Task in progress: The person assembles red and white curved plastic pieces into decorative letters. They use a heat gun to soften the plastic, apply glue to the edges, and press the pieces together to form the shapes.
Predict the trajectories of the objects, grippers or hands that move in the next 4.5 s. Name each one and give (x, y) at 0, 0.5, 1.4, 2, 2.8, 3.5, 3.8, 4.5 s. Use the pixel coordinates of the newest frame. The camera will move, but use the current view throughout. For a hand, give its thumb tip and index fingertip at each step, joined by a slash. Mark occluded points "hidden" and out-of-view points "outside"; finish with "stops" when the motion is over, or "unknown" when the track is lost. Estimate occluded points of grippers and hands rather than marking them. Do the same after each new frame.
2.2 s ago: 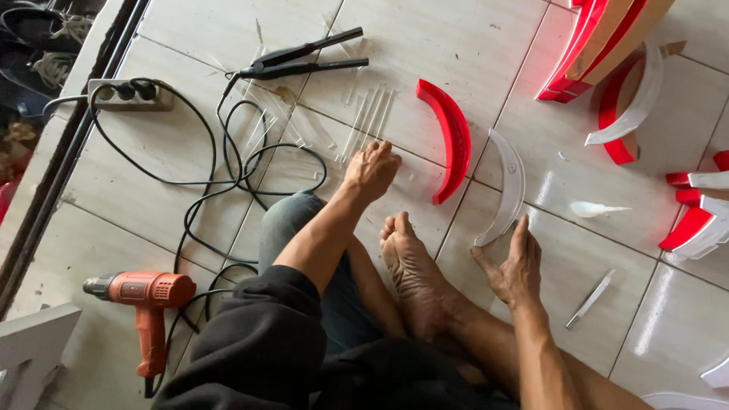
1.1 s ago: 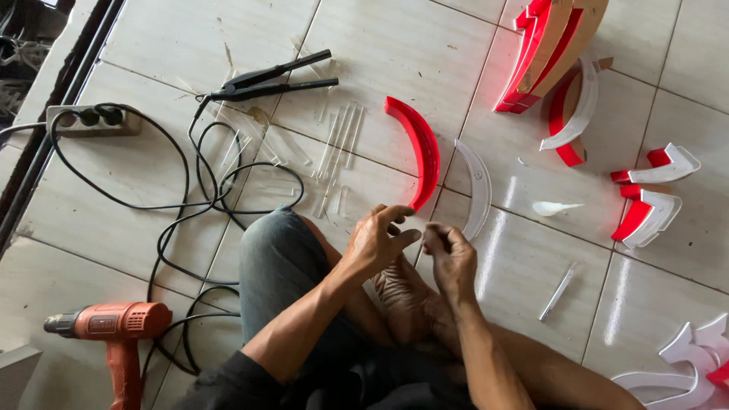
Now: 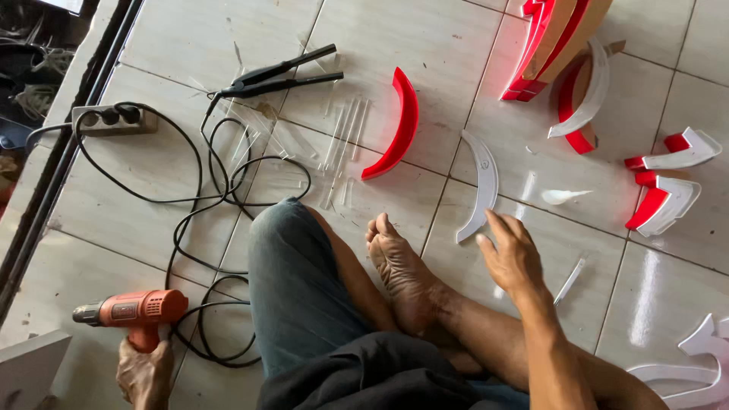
orange heat gun: (139, 309) (262, 218) (463, 186) (452, 183) (453, 182) (467, 183) (465, 180) (459, 181)
left hand: (162, 349)/(144, 346) (236, 260)/(223, 229) (443, 217)/(409, 215) (435, 217)/(399, 215) (435, 214)/(401, 214) (450, 219)/(413, 216) (448, 214)/(411, 214) (442, 216)/(405, 214)
right hand: (483, 231)/(487, 205) (515, 261)/(535, 245) (503, 261)/(542, 241) stops

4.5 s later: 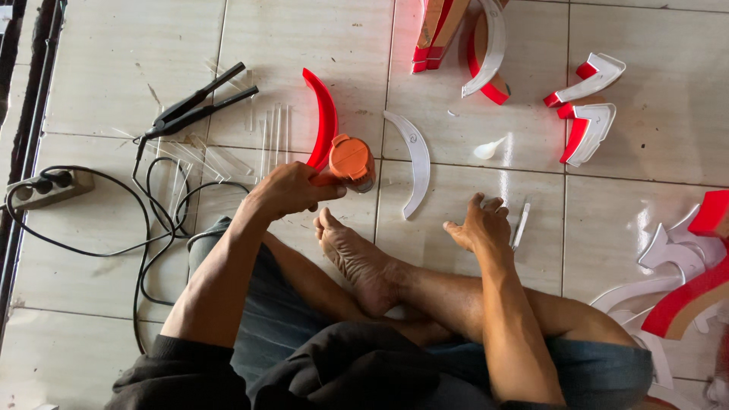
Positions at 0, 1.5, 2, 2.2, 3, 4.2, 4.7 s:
orange heat gun: (351, 161) (370, 161) (359, 161) (367, 161) (354, 161) (357, 163) (363, 162)
left hand: (351, 197)/(319, 205) (366, 195)/(337, 202) (356, 194)/(325, 202) (363, 195)/(334, 201) (351, 196)/(324, 202) (353, 195)/(325, 202) (357, 196)/(329, 203)

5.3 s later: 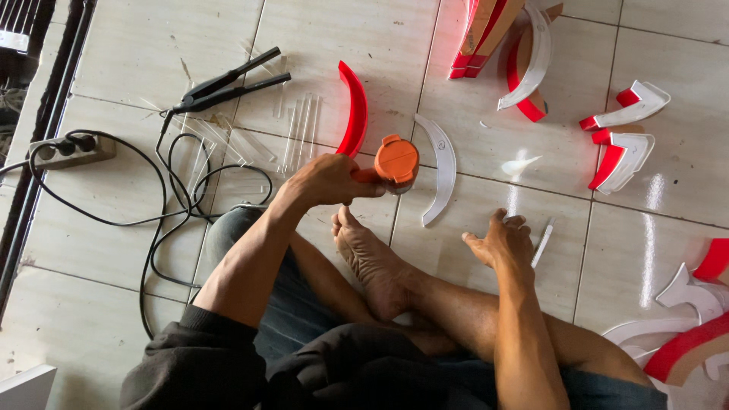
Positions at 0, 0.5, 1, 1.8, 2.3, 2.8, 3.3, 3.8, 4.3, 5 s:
orange heat gun: (395, 162) (382, 162) (410, 160) (383, 162) (398, 165) (401, 168) (396, 172) (394, 184) (105, 276) (131, 355)
left hand: (385, 197)/(354, 199) (375, 197)/(342, 201) (399, 193)/(367, 196) (376, 196)/(345, 200) (388, 199)/(356, 200) (387, 198)/(358, 200) (386, 202)/(358, 199) (369, 221)/(369, 182) (141, 306)/(97, 291) (159, 303)/(104, 292)
right hand: (467, 234)/(504, 211) (468, 233)/(504, 212) (467, 234)/(504, 212) (467, 233)/(504, 211) (468, 234)/(504, 212) (467, 234)/(504, 212) (467, 234)/(504, 212) (468, 234)/(506, 212) (423, 200)/(418, 187) (420, 199)/(423, 196)

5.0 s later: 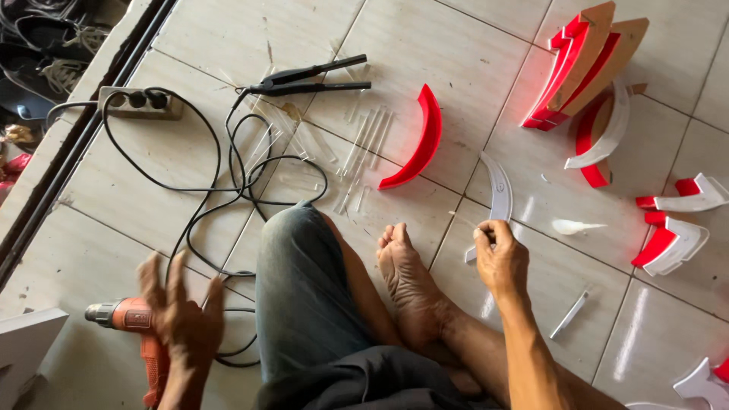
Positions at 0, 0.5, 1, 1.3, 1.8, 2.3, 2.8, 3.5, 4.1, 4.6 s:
red curved plastic piece: (427, 142) (431, 149) (437, 160) (442, 153) (436, 164) (425, 169) (427, 184) (426, 187) (429, 194) (428, 194)
left hand: (212, 278)/(167, 256) (433, 214)/(430, 184) (446, 208)/(461, 199) (452, 199)/(454, 195) (443, 197)/(448, 198) (422, 203)/(436, 200) (430, 217)/(448, 216) (441, 215)/(448, 209) (446, 224)/(446, 208) (443, 222)/(447, 206)
right hand: (478, 236)/(481, 234) (516, 276)/(521, 268) (470, 230)/(473, 223) (465, 223)/(464, 220) (449, 226)/(454, 224) (433, 233)/(438, 231) (458, 241)/(462, 239) (457, 248)/(461, 244) (465, 250)/(468, 248) (465, 248)/(468, 247)

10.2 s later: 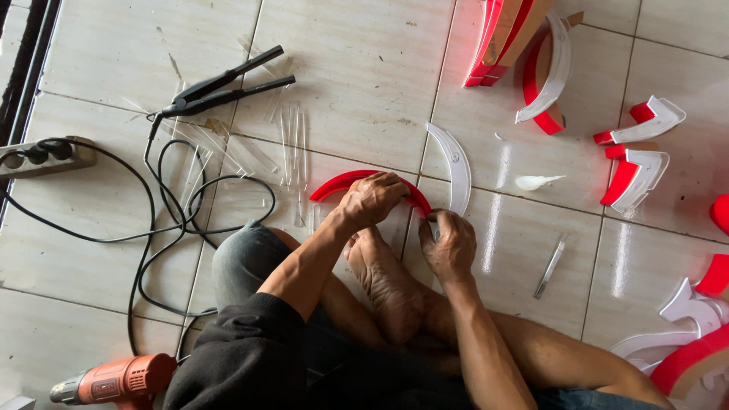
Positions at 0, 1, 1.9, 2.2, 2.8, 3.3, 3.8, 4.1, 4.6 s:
white curved plastic piece: (459, 172) (459, 172) (459, 172) (448, 168) (435, 169) (432, 166) stops
small clear plastic strip: hidden hidden (497, 204) (475, 187) (468, 217) hidden hidden hidden hidden
left hand: (403, 200)/(405, 194) (401, 194)/(402, 187) (423, 219)/(439, 215) (448, 241)/(454, 232) (422, 214)/(433, 205) (433, 213)/(442, 206) (452, 211)/(451, 203) (457, 207)/(450, 203) (458, 206)/(450, 202)
right hand: (425, 221)/(428, 219) (422, 211)/(427, 209) (493, 209)/(499, 214) (471, 196)/(477, 200) (467, 223)/(472, 225) (458, 223)/(463, 227) stops

